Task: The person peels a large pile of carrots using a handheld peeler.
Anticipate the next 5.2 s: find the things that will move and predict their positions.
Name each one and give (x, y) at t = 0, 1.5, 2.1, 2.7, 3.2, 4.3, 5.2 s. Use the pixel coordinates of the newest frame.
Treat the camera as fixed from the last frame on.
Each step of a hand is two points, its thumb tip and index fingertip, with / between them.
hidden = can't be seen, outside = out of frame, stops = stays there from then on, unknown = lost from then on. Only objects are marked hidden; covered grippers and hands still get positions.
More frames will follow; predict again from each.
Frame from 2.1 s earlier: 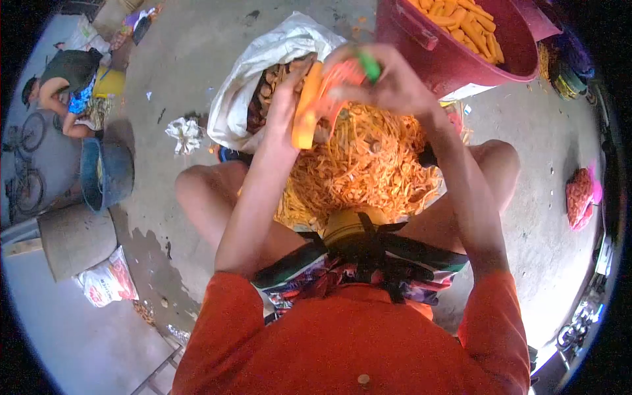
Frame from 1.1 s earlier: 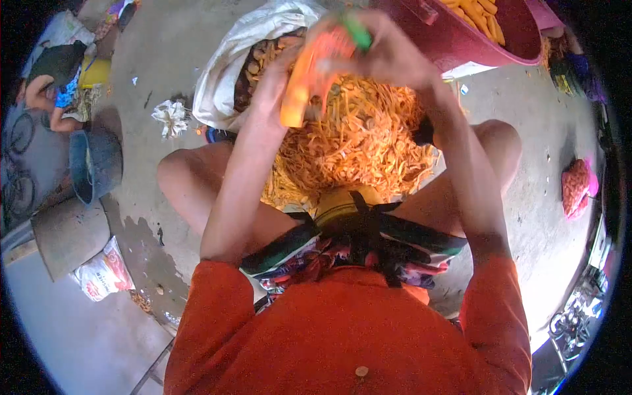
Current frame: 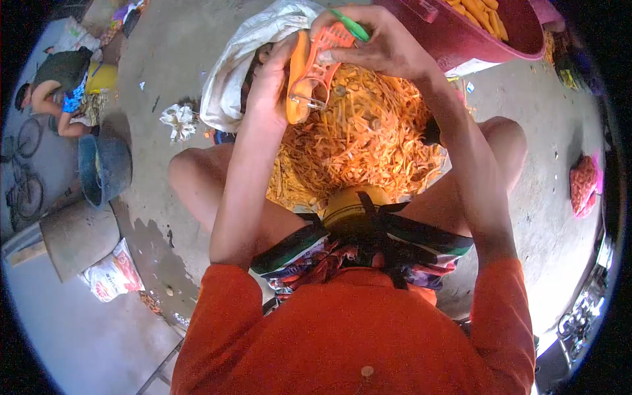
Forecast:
slender carrot: (298, 76) (292, 92) (298, 93) (334, 67) (312, 75) (331, 95) (274, 45)
orange plastic peeler: (321, 61) (325, 43) (335, 37) (368, 32) (358, 75) (373, 114) (393, 119)
green-handled knife: (348, 23) (356, 12) (362, 5) (376, 5) (340, 52) (354, 87) (374, 88)
left hand: (290, 37)/(309, 35) (294, 52)/(309, 49) (298, 46)/(314, 48) (318, 57)/(319, 53) (325, 66)/(330, 70) (344, 105)/(334, 100) (292, 48)/(278, 34)
right hand: (330, 49)/(319, 28) (325, 46)/(321, 30) (333, 43)/(324, 22) (377, 20)/(382, 16) (356, 61)/(351, 51) (366, 93)/(372, 83) (381, 99)/(392, 95)

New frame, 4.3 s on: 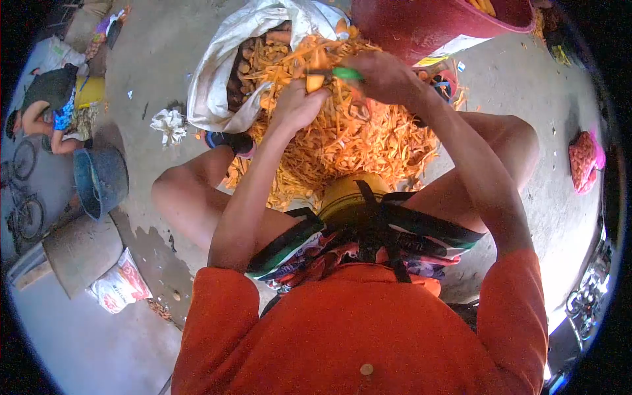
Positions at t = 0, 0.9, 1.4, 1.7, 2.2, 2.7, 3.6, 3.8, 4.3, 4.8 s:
slender carrot: (314, 84) (244, 38) hidden hidden hidden hidden hidden hidden hidden hidden
thick carrot with a dark split: hidden hidden hidden hidden hidden (266, 45) (290, 47) (268, 54) (258, 24) (258, 25)
orange plastic peeler: (359, 99) (382, 102) (386, 97) (414, 88) (393, 65) (400, 68) (345, 67) (375, 55) (329, 57) (360, 70)
green-handled knife: (337, 73) (359, 72) (355, 65) (384, 47) (372, 45) (376, 38) (328, 28) (358, 20) (325, 19) (353, 31)
left hand: (328, 92)/(318, 88) (263, 38)/(248, 27) outside (237, 65)/(234, 69) (278, 33)/(266, 38) (254, 41)/(261, 43) (291, 45)/(285, 33) (271, 55)/(270, 37) (259, 27)/(235, 23) (264, 35)/(239, 29)
right hand: (350, 78)/(356, 68) (368, 83)/(379, 78) (368, 79)/(379, 68) (395, 64)/(406, 64) (385, 47)/(394, 42) (389, 46)/(399, 41) (334, 38)/(330, 28) (360, 30)/(364, 25) (329, 31)/(331, 23) (355, 50)/(354, 41)

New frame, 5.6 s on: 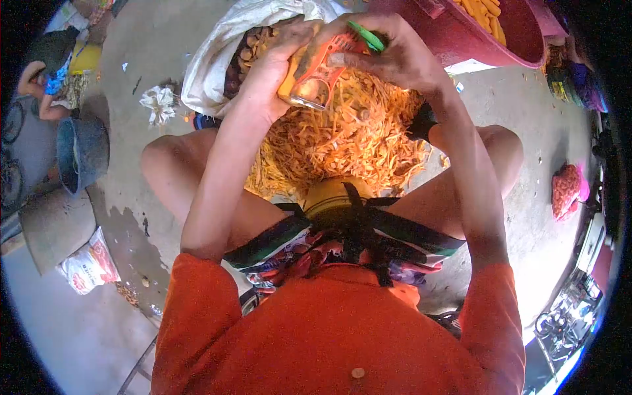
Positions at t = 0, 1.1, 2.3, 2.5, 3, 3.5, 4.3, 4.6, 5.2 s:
orange plastic peeler: (324, 69) (325, 51) (327, 56) (368, 8) (321, 60) (352, 17) (356, 12) (367, 5) (361, 16)
green-handled knife: (361, 33) (364, 31) (362, 41) outside (362, 40) (390, 2) (403, 2) outside (398, 4)
left hand: (299, 27)/(313, 24) (298, 43)/(307, 38) (293, 32)/(306, 31) (301, 41)/(316, 41) (282, 27)/(299, 25) (295, 41)/(307, 42) (293, 35)/(308, 35) (294, 39)/(308, 41) (298, 43)/(314, 43)
right hand: (338, 58)/(323, 37) (336, 49)/(329, 34) (333, 60)/(320, 43) (367, 15)/(362, 3) (328, 60)/(319, 38) (359, 19)/(355, 6) (360, 17)/outside (371, 10)/outside (361, 18)/(357, 8)

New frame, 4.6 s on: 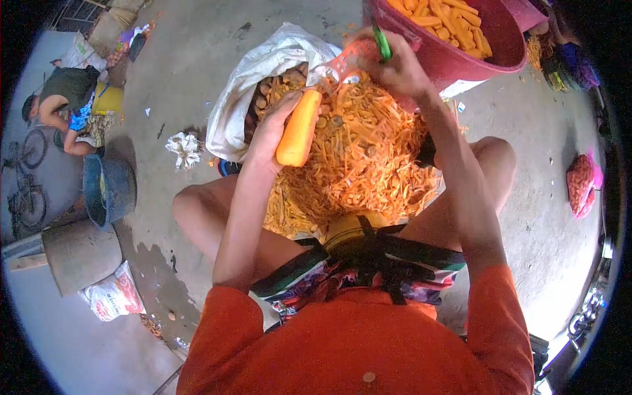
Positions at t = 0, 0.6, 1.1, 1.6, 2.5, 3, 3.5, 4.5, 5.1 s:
thick carrot with a dark split: (299, 127) (302, 133) (303, 134) (299, 126) (294, 116) (274, 89) (276, 76) (304, 75) (295, 84)
orange plastic peeler: (349, 59) (346, 70) (331, 89) (349, 62) (349, 67) (335, 83) (318, 102) (339, 100) (357, 99)
green-handled knife: (380, 39) (374, 52) (358, 61) (376, 41) (366, 48) (345, 66) (320, 69) (336, 67) (349, 69)
left hand: (296, 96)/(309, 96) (299, 99)/(314, 97) (297, 95)/(308, 93) (294, 98)/(311, 96) (280, 97)/(299, 93) (257, 80)/(270, 79) (278, 75)/(268, 62) (307, 86)/(303, 72) (309, 104)/(291, 70)
right hand: (352, 64)/(348, 51) (345, 72)/(342, 62) (339, 85)/(334, 75) (353, 66)/(349, 58) (354, 65)/(357, 53) (349, 80)/(347, 70) (318, 81)/(324, 80) (338, 75)/(340, 73) (355, 82)/(359, 77)

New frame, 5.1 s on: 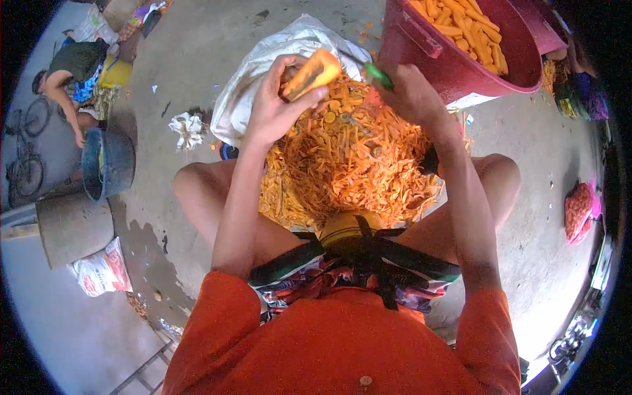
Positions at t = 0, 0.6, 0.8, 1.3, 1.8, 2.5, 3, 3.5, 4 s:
thick carrot with a dark split: (312, 75) (309, 65) (302, 66) (291, 50) (307, 50) (322, 59) (306, 70) (312, 73) (303, 81)
orange plastic peeler: (372, 99) (351, 116) (348, 119) (326, 128) (334, 121) (346, 95) (380, 91) (339, 131) (388, 98)
green-handled knife: (368, 67) (366, 71) (362, 68) (334, 89) (335, 87) (343, 54) (380, 53) (329, 93) (382, 58)
left hand: (325, 97)/(309, 61) (299, 123)/(300, 27) (292, 122)/(298, 26) (311, 79)/(280, 28) (323, 87)/(290, 29) (342, 95)/(305, 32) (306, 113)/(297, 39) (323, 106)/(300, 47) (305, 118)/(296, 53)
right hand: (373, 81)/(376, 77) (355, 88)/(350, 75) (349, 87)/(338, 76) (332, 105)/(339, 95) (343, 100)/(343, 85) (350, 73)/(352, 61) (377, 64)/(383, 66) (340, 106)/(340, 95) (383, 71)/(391, 70)

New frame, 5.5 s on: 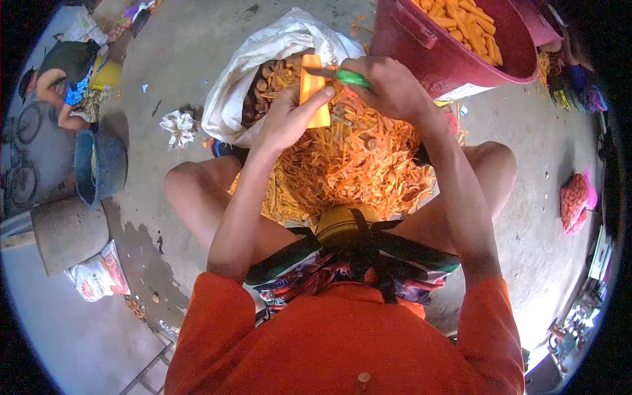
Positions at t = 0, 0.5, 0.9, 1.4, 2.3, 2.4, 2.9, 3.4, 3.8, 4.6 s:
thick carrot with a dark split: (314, 91) (320, 95) (244, 62) hidden hidden hidden hidden hidden hidden hidden
orange plastic peeler: (349, 105) (366, 107) (375, 119) (351, 107) (301, 88) (299, 90) (325, 64) (347, 67) (336, 61) (314, 50)
green-handled knife: (339, 75) (356, 68) (359, 83) (387, 107) (338, 124) (339, 109) (343, 40) (331, 45) (394, 56) (336, 62)
left hand: (330, 90)/(325, 96) (337, 106)/(319, 107) (268, 44)/(259, 40) (445, 9)/outside (375, 78)/(335, 23) (358, 78)/(318, 31) (252, 72)/(246, 65) (266, 127)/(263, 119) (236, 117)/(239, 106) (297, 50)/(292, 38)
right hand: (352, 85)/(350, 75) (362, 87)/(366, 79) (367, 101)/(378, 96) (349, 72)/(341, 56) (308, 74)/(304, 72) (311, 73)/(308, 72) (328, 50)/(333, 49) (337, 59)/(338, 42) (395, 64)/(394, 45) (323, 39)/(314, 38)

